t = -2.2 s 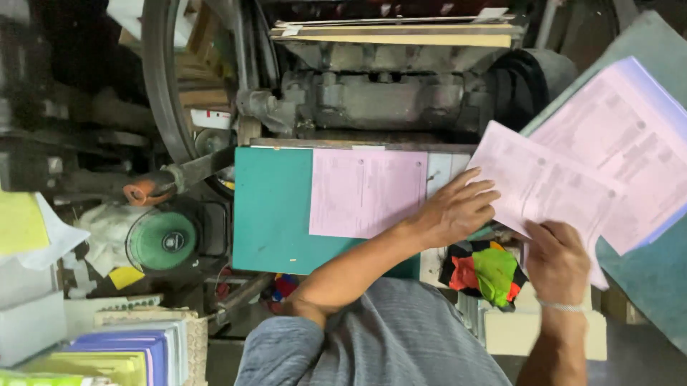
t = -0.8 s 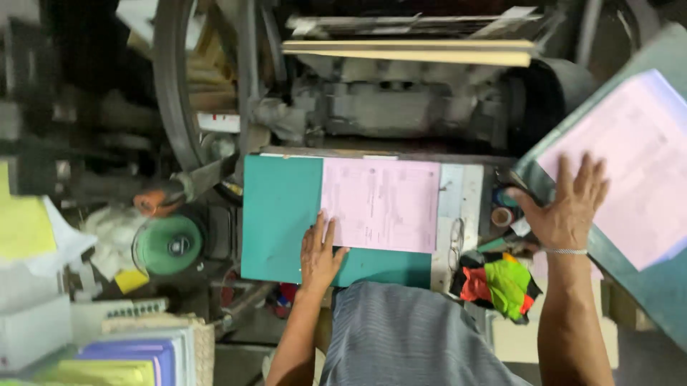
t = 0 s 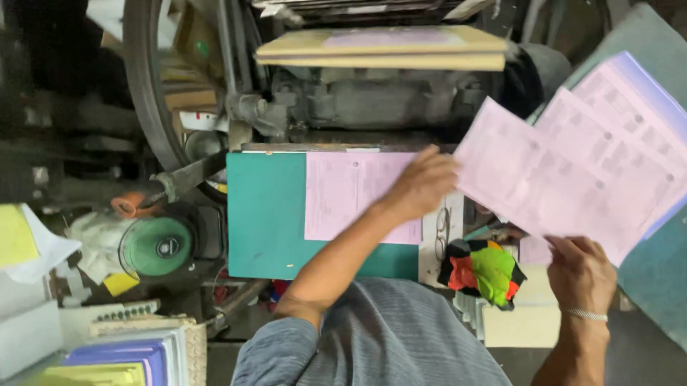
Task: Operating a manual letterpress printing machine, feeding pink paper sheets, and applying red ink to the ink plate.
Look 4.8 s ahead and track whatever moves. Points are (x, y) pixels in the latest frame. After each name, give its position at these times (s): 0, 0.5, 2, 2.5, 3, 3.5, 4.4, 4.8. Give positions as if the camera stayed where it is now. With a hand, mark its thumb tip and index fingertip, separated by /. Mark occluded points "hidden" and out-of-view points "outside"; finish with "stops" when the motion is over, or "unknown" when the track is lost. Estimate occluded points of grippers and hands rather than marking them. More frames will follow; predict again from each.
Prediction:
pink printed sheet: (392, 39) (386, 131) (378, 191) (378, 191) hidden hidden hidden hidden
pink printed sheet: (537, 180) (412, 77) hidden (387, 110) (347, 181) (378, 180) (378, 180) hidden
pink printed sheet: hidden hidden (552, 172) (426, 67) (397, 53) (399, 56) (404, 60) (377, 184)
pink printed sheet: hidden hidden hidden hidden hidden (609, 159) (492, 117) (403, 53)
left hand: (444, 186)/(452, 180) (343, 152)/(345, 134) (482, 186)/(489, 180) (354, 140)/(356, 122) (336, 230)/(322, 195) (340, 229)/(330, 193) (394, 127)/(383, 82) (333, 227)/(333, 209)
right hand: (554, 242)/(550, 239) (467, 110)/(460, 109) (579, 239)/(574, 233) (482, 108)/(481, 109) (429, 99)/(430, 74) (551, 200)/(573, 176) (542, 170)/(537, 170) (453, 80)/(447, 77)

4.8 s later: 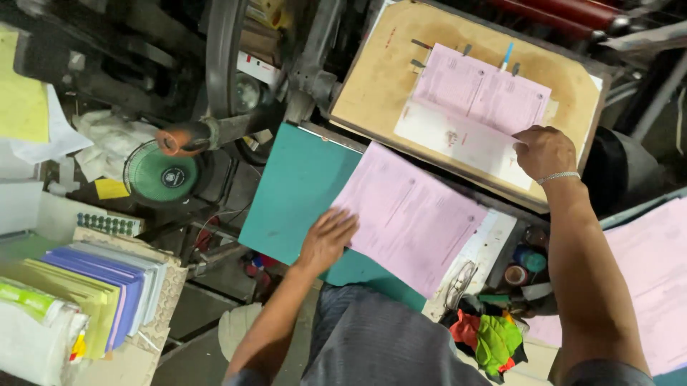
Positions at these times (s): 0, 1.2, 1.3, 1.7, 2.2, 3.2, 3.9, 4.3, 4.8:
pink printed sheet: (480, 99) hidden hidden (469, 110) (407, 232) (417, 225) (417, 225) hidden hidden
pink printed sheet: hidden (586, 292) (578, 269) (523, 159) (485, 100) hidden (457, 160) (407, 222) (416, 216)
pink printed sheet: hidden hidden hidden hidden hidden (681, 324) (528, 126) (490, 91) hidden
left hand: (349, 243)/(356, 227) (544, 300)/(566, 297) (515, 265)/(524, 260) (422, 163)/(428, 126) (342, 246)/(354, 231) (571, 325)/(614, 305) (413, 165)/(422, 149) (347, 243)/(359, 232) (360, 251)/(366, 217)
right hand: (519, 145)/(514, 139) (574, 338)/(574, 322) (588, 350)/(584, 344) (570, 229)/(563, 230) (513, 152)/(511, 139) (599, 319)/(598, 305) (560, 185)/(561, 187) (517, 146)/(516, 129) (556, 288)/(597, 268)

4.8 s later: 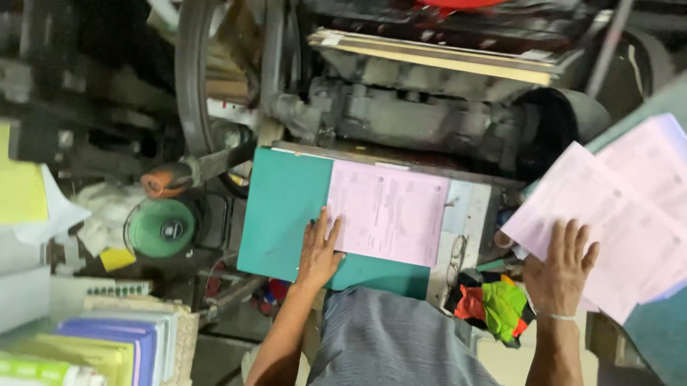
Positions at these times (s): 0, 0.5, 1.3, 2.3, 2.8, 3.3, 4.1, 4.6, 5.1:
pink printed sheet: hidden hidden (392, 180) (392, 210) (392, 210) (392, 210) hidden hidden hidden
pink printed sheet: (593, 229) (599, 254) (443, 94) (442, 83) (442, 77) (412, 158) (398, 208) stops
pink printed sheet: hidden hidden hidden (646, 233) (582, 215) (454, 96) hidden hidden (436, 90)
pink printed sheet: hidden hidden hidden hidden hidden hidden (627, 222) (593, 241) (508, 139)
left hand: (343, 252)/(341, 217) (536, 270)/(546, 256) (344, 209)/(350, 190) (411, 224)/(412, 191) (506, 216)/(501, 215) (357, 176)/(365, 164) (348, 250)/(342, 211) (528, 261)/(551, 231) (404, 156)/(403, 112)
right hand: (528, 252)/(558, 225) (564, 286)/(559, 269) (490, 124)/(488, 121) (568, 247)/(616, 234) (592, 284)/(586, 278) (506, 132)/(503, 128) (553, 240)/(576, 224) (553, 264)/(544, 245) (542, 203)/(537, 196)

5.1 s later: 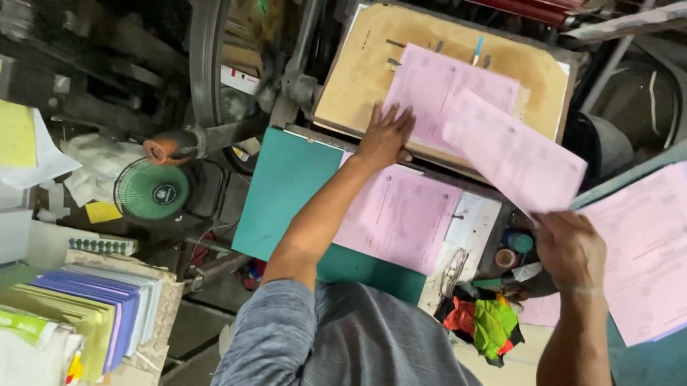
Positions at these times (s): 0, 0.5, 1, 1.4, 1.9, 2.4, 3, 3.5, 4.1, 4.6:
pink printed sheet: (445, 94) (376, 206) (397, 208) (397, 208) (397, 208) hidden hidden hidden hidden hidden
pink printed sheet: (515, 153) (456, 83) (455, 84) (454, 85) (453, 87) (395, 187) (400, 203) (400, 203) (400, 203) hidden
pink printed sheet: hidden hidden (634, 228) (609, 258) (538, 187) (456, 86) hidden hidden (450, 85) (387, 202)
pink printed sheet: hidden hidden hidden hidden hidden hidden (641, 236) (600, 246) (512, 146) (454, 76)
left hand: (406, 158)/(409, 112) (330, 241)/(337, 222) (339, 249)/(335, 216) (459, 243)/(475, 215) (436, 147)/(440, 110) (336, 221)/(344, 201) (344, 247)/(339, 213) (508, 250)/(530, 231) (407, 149)/(412, 106) (329, 230)/(338, 219)
right hand: (542, 221)/(537, 213) (487, 125)/(489, 112) (536, 246)/(599, 226) (570, 276)/(568, 266) (566, 256)/(562, 255) (509, 124)/(507, 118) (537, 240)/(593, 219) (548, 263)/(547, 254) (541, 197)/(535, 196) (480, 120)/(481, 103)

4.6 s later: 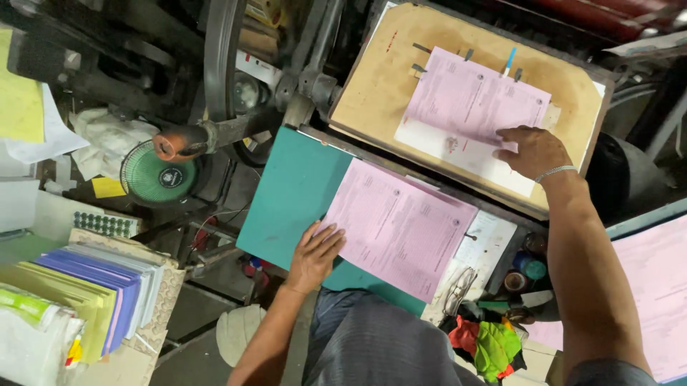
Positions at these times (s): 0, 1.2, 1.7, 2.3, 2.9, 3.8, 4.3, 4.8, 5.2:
pink printed sheet: (478, 102) (493, 91) (447, 175) (410, 238) (410, 238) (410, 238) hidden hidden hidden
pink printed sheet: hidden (587, 270) (499, 129) (502, 88) (473, 133) (435, 191) (417, 235) stops
pink printed sheet: hidden hidden hidden hidden (681, 352) (495, 118) (505, 97) (489, 124) (478, 143)
pink printed sheet: hidden hidden hidden hidden hidden hidden hidden (667, 327) (602, 284)
left hand: (332, 248)/(342, 238) (494, 244)/(507, 245) (392, 182)/(398, 167) (355, 273)/(353, 230) (528, 325)/(566, 302) (374, 213)/(382, 198) (365, 277)/(363, 232) (436, 260)/(445, 232) (519, 273)/(529, 277)
right hand: (499, 151)/(503, 132) (579, 333)/(579, 329) (545, 184)/(537, 178) (528, 222)/(537, 212) (603, 349)/(603, 331) (539, 164)/(537, 158) (539, 222)/(556, 205) (597, 328)/(612, 326) (580, 346)/(579, 341)

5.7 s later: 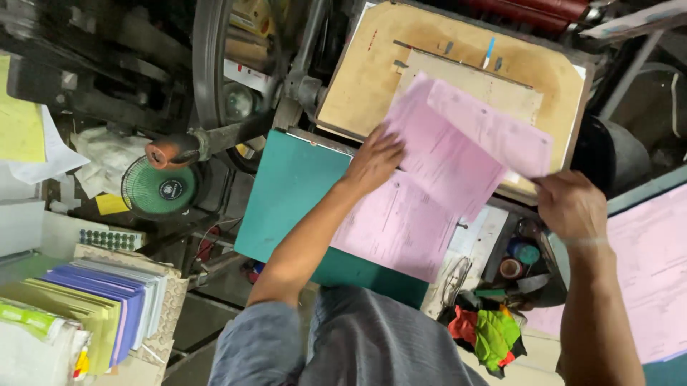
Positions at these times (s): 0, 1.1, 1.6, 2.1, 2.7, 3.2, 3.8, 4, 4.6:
pink printed sheet: (440, 152) (402, 223) (402, 223) (402, 223) hidden hidden hidden hidden hidden
pink printed sheet: (492, 129) hidden (488, 78) (447, 138) (399, 221) (410, 221) (410, 221) (410, 221) hidden
pink printed sheet: hidden (653, 254) (588, 287) (502, 132) (478, 90) (478, 90) (478, 90) (472, 92) (393, 214)
pink printed sheet: hidden hidden hidden hidden hidden (650, 293) (556, 226) (518, 149) (477, 88)
left hand: (391, 160)/(402, 149) (344, 251)/(346, 216) (512, 289)/(509, 281) (405, 161)/(412, 135) (352, 265)/(344, 220) (413, 247)/(418, 218) (460, 173)/(470, 135) (424, 160)/(429, 120) (350, 242)/(349, 209)
right hand: (542, 185)/(537, 182) (576, 294)/(590, 275) (553, 321)/(552, 310) (540, 189)/(538, 191) (518, 173)/(533, 153) (600, 307)/(608, 296) (585, 299)/(574, 292) (562, 208)/(552, 206) (500, 151)/(511, 127)

